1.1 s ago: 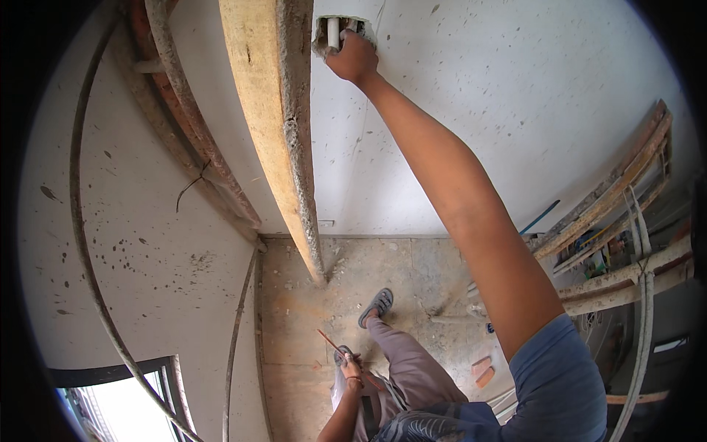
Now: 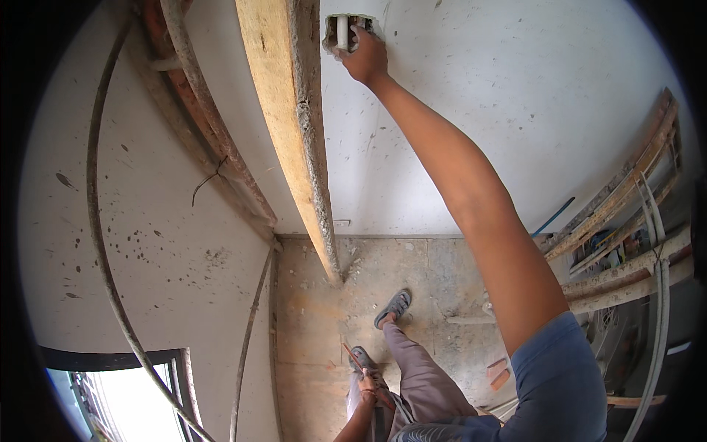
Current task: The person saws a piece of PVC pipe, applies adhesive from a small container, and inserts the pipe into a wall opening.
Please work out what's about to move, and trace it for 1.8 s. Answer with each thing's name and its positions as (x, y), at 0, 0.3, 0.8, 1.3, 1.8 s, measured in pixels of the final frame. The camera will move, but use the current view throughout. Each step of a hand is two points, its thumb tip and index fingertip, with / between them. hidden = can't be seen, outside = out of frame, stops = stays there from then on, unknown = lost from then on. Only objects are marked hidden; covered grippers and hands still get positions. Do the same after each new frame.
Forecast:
orange hacksaw blade: (353, 358) (347, 359) (346, 354) (343, 339) (341, 323)
left hand: (362, 366)/(376, 371) (353, 367)/(364, 371) (358, 369)/(361, 369) (367, 361)/(365, 361) (361, 338)/(362, 339)
right hand: (340, 48)/(353, 28) (352, 140)/(357, 131) (366, 375)/(364, 367) (369, 370)/(364, 376) (379, 356)/(379, 361)

